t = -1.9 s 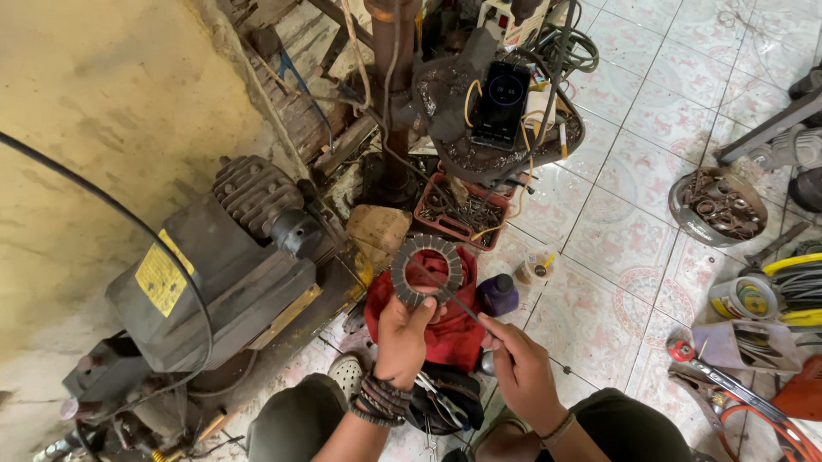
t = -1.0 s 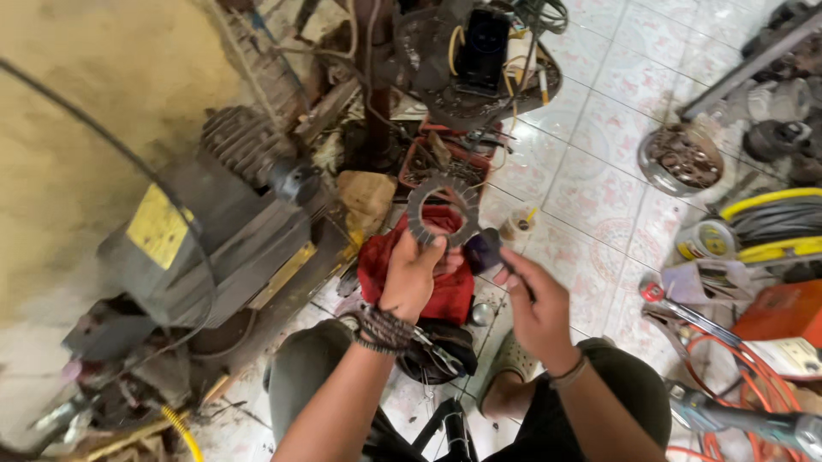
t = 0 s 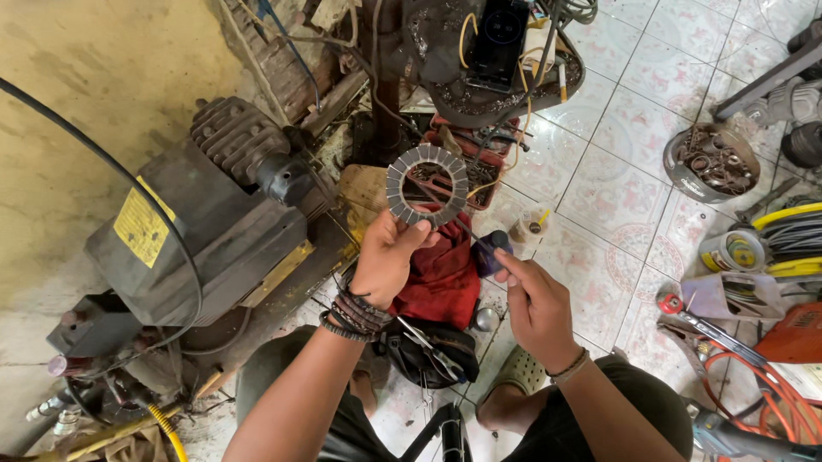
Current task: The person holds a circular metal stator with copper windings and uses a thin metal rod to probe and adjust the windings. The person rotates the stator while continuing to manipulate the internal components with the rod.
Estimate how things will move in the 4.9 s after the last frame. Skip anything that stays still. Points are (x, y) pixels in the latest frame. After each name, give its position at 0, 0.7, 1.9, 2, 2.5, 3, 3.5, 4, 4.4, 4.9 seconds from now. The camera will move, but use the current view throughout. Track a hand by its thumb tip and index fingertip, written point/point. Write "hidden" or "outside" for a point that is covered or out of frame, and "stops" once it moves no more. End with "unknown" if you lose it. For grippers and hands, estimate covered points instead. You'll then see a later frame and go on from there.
circular slotted metal stator: (426, 187) (431, 185) (400, 171) (411, 176) (413, 182) (409, 182) (410, 183) (383, 172) (382, 177) (376, 179)
thin flat metal rod: (462, 227) (462, 233) (485, 231) (495, 232) (475, 230) (468, 237) (467, 238) (482, 233) (472, 233) (468, 233)
left hand: (425, 218)/(428, 204) (427, 221)/(425, 206) (400, 211)/(387, 195) (407, 212)/(394, 197) (415, 214)/(405, 203) (414, 216)/(401, 203) (413, 217)/(402, 202) (392, 204)/(377, 190) (400, 204)/(381, 196) (399, 207)/(379, 203)
right hand: (516, 276)/(498, 251) (515, 275)/(490, 250) (541, 271)/(520, 249) (549, 275)/(529, 250) (531, 273)/(508, 249) (526, 276)/(501, 251) (528, 278)/(501, 256) (545, 274)/(519, 255) (534, 276)/(508, 252) (529, 276)/(503, 252)

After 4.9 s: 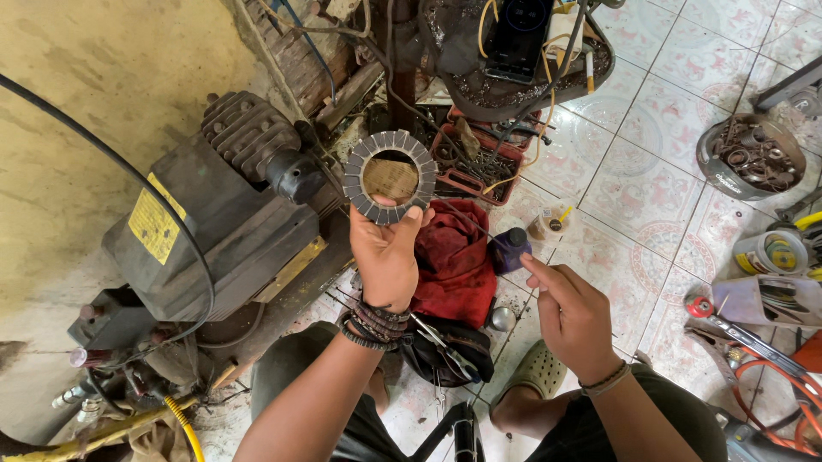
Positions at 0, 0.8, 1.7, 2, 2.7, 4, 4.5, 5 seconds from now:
circular slotted metal stator: (389, 177) (391, 181) (490, 222) (517, 252) (506, 270) (447, 231) stops
thin flat metal rod: (485, 234) (487, 233) (549, 212) (570, 206) (553, 206) (483, 241) (476, 245) (470, 239)
left hand: (413, 206)/(392, 202) (415, 205)/(395, 201) (493, 260)/(480, 248) (511, 287)/(506, 276) (523, 299)/(520, 288) (481, 249)/(476, 246) stops
right hand: (551, 281)/(523, 254) (546, 285)/(520, 257) (550, 271)/(544, 247) (554, 267)/(537, 266) (548, 268)/(533, 277) (537, 298)/(514, 266) stops

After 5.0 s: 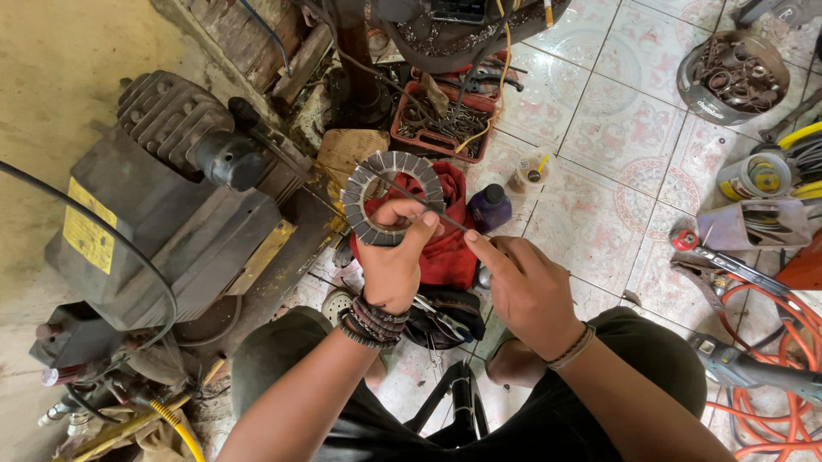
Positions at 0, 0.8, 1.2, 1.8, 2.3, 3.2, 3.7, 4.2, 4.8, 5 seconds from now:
circular slotted metal stator: (393, 198) (385, 197) (386, 195) (389, 199) (389, 200) (384, 201) (386, 201) (380, 200) (385, 199) (375, 200)
left hand: (435, 213)/(428, 209) (428, 211)/(419, 206) (429, 210)/(422, 206) (431, 214)/(422, 209) (431, 213)/(422, 210) (430, 211)/(421, 207) (428, 211)/(421, 206) (424, 209)/(416, 202) (428, 211)/(419, 206) (421, 208)/(412, 201)

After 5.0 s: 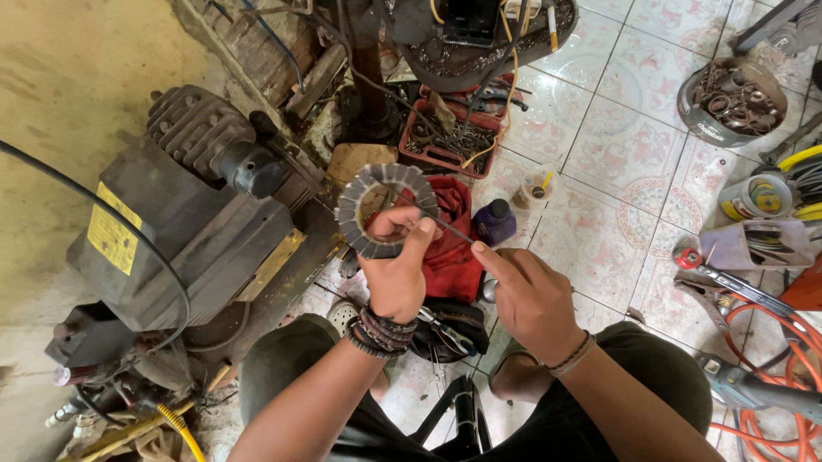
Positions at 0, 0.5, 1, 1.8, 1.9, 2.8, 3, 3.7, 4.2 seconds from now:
circular slotted metal stator: (387, 210) (381, 208) (391, 210) (375, 196) (374, 196) (369, 196) stops
left hand: (431, 219)/(422, 212) (421, 215)/(417, 209) (434, 222)/(426, 214) (408, 207)/(412, 198) (407, 206)/(410, 197) (400, 206)/(402, 197) stops

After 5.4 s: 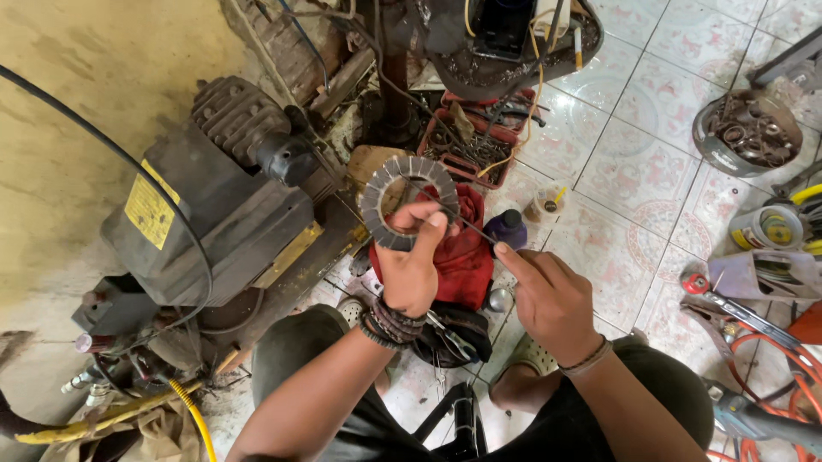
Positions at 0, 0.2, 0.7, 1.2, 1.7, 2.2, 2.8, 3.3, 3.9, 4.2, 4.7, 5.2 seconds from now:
circular slotted metal stator: (410, 203) (411, 204) (406, 204) (404, 204) (401, 204) (415, 205) (376, 182) (391, 185) (400, 183) (394, 181) (403, 191) (401, 198)
thin flat metal rod: (462, 221) (462, 220) (464, 223) (468, 225) (468, 226) (463, 221) (492, 230) (488, 231) (491, 230) (491, 226) (483, 225) (481, 228)
left hand: (443, 216)/(442, 209) (443, 217)/(444, 211) (440, 217)/(439, 212) (435, 217)/(436, 214) (435, 215)/(434, 210) (446, 220)/(443, 214) (410, 193)/(411, 183) (430, 203)/(426, 191) (441, 207)/(433, 195) (435, 200)/(428, 194) (440, 208)/(436, 203) (437, 213)/(431, 207)
right hand: (525, 270)/(498, 245) (530, 269)/(500, 243) (530, 269)/(500, 243) (533, 270)/(501, 244) (534, 272)/(503, 245) (522, 266)/(494, 241) (562, 271)/(534, 252) (556, 273)/(527, 251) (560, 271)/(530, 249) (557, 272)/(529, 249) (555, 275)/(527, 253) (550, 275)/(518, 253)

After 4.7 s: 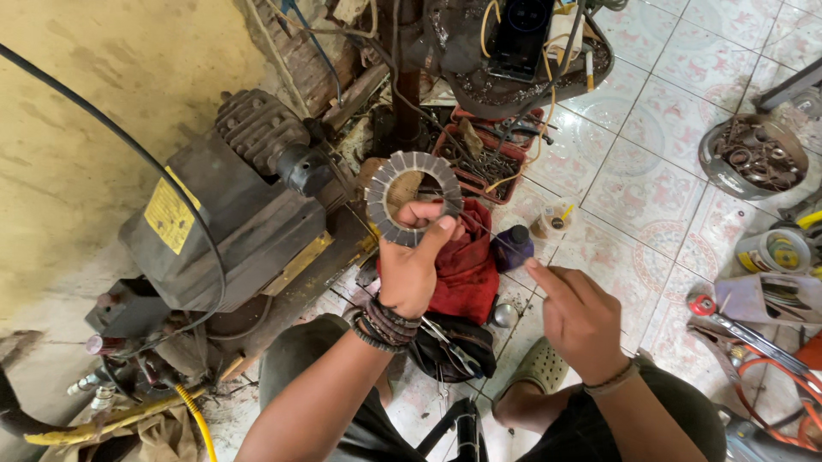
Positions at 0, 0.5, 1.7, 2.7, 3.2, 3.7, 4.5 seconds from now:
circular slotted metal stator: (414, 199) (411, 206) (429, 216) (394, 200) (395, 191) (396, 190) (422, 209)
left hand: (449, 217)/(445, 212) (446, 222)/(440, 215) (464, 236)/(460, 230) (433, 214)/(425, 211) (431, 207)/(427, 202) (432, 207)/(429, 202) (459, 226)/(451, 219)
right hand: (559, 286)/(532, 263) (555, 285)/(524, 263) (546, 279)/(517, 254) (557, 289)/(528, 267) (564, 283)/(537, 261) (557, 280)/(530, 260) (551, 283)/(524, 260)

